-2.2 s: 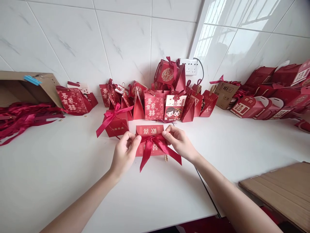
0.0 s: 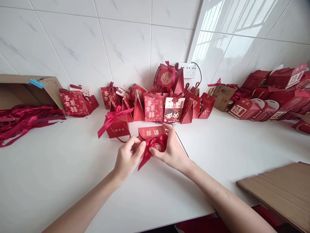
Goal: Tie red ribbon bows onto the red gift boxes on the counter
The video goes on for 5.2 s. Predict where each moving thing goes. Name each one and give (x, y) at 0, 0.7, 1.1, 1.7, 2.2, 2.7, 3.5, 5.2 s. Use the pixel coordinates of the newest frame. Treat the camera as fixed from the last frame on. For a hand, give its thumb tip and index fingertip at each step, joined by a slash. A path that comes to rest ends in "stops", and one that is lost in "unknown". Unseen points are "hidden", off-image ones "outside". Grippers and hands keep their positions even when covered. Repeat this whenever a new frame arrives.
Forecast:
red gift box with gold characters and ribbon bow: (153, 140) (153, 141) (152, 141) (150, 139) (148, 139) (149, 140) (147, 137) (151, 143)
left hand: (144, 142)/(138, 152) (144, 144)/(139, 154) (143, 142)/(138, 153) (141, 139)/(134, 151) (137, 137)/(131, 148) (137, 136)/(131, 148) (142, 148)/(137, 157) (146, 151)/(144, 155)
right hand: (150, 148)/(161, 126) (152, 145)/(161, 126) (152, 145)/(161, 127) (165, 131)/(164, 126) (161, 133)/(167, 143) (156, 148)/(162, 120) (152, 151)/(161, 120) (153, 152)/(160, 125)

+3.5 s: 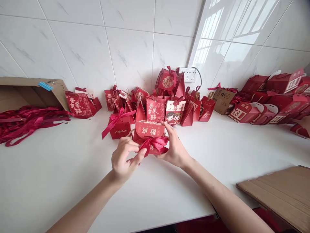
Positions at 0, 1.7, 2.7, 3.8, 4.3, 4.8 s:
red gift box with gold characters and ribbon bow: (150, 138) (153, 144) (152, 136) stops
left hand: (145, 148)/(140, 157) (149, 152)/(146, 155) (145, 148)/(139, 140) (148, 148)/(146, 154) (143, 147)/(141, 155) (143, 149)/(144, 157)

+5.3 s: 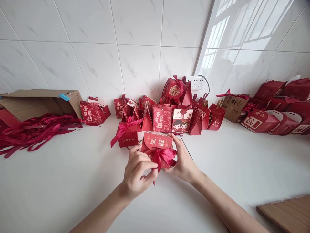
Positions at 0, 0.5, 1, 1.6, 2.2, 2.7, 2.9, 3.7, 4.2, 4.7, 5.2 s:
red gift box with gold characters and ribbon bow: (157, 148) (157, 152) (157, 155) (158, 155) (161, 149) (161, 151) (161, 151) (159, 148) stops
left hand: (153, 162)/(156, 169) (155, 168)/(162, 174) (155, 173)/(161, 189) (156, 178)/(167, 186) (136, 157)/(141, 161) (127, 155)/(133, 161) (147, 158)/(148, 154) (146, 155)/(144, 159) (150, 163)/(150, 168) (156, 166)/(147, 166) (151, 161)/(151, 167)
right hand: (162, 163)/(171, 134) (158, 172)/(173, 135) (158, 178)/(178, 136) (158, 179)/(177, 136) (162, 168)/(181, 134) (163, 168)/(181, 134) (162, 169)/(181, 135) (162, 165)/(175, 134) stops

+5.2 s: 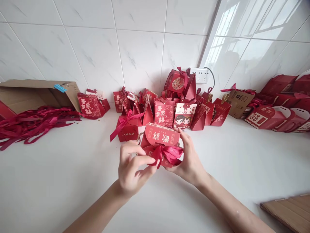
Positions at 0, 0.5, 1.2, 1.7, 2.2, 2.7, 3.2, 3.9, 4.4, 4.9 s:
left hand: (153, 156)/(153, 162) (161, 167)/(168, 176) (160, 168)/(166, 177) (159, 170)/(164, 180) (161, 178)/(163, 188) (155, 171)/(163, 182) (155, 171)/(164, 180) (157, 175)/(160, 185) (157, 178)/(160, 186) (157, 176)/(161, 186)
right hand: (163, 160)/(178, 128) (162, 166)/(185, 128) (161, 167)/(185, 128) (161, 169)/(186, 129) (162, 172)/(187, 129) (160, 171)/(182, 128) (161, 171)/(182, 128) stops

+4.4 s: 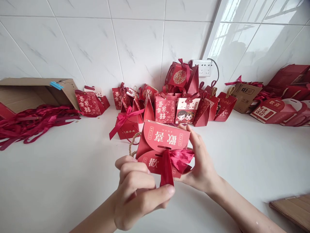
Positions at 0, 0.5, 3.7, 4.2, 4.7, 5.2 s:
red gift box with round gold emblem and ribbon: (128, 127) (128, 127) (128, 127) (128, 127) (127, 130) (158, 126)
left hand: (159, 179)/(162, 188) (159, 176)/(163, 188) (162, 159)/(162, 159) (164, 164)/(165, 166) (155, 156)/(155, 157) (149, 156)/(150, 161)

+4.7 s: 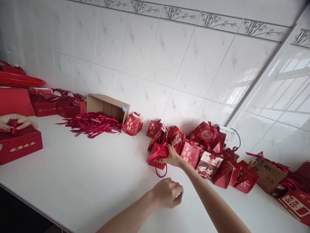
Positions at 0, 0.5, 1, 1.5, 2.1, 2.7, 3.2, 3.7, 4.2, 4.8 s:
red gift box with round gold emblem and ribbon: (158, 157) (193, 168) (192, 189) (196, 189) (216, 201) (194, 195) (195, 206) (199, 212) stops
left hand: (178, 194)/(179, 196) (180, 191)/(180, 197) (179, 168)/(175, 170) (154, 144)/(151, 148) (211, 134)/(213, 137) (189, 169)/(184, 167) (189, 189)/(188, 192) (193, 194)/(192, 199) (191, 189)/(190, 195) (194, 191)/(192, 199)
right hand: (159, 161)/(164, 146) (188, 174)/(204, 159) (213, 185)/(212, 206) (249, 188)/(256, 210) (231, 143)/(214, 145) (204, 174)/(211, 184) (196, 193)/(194, 196) (201, 196)/(203, 203) (202, 197)/(201, 201) (199, 197)/(199, 200)

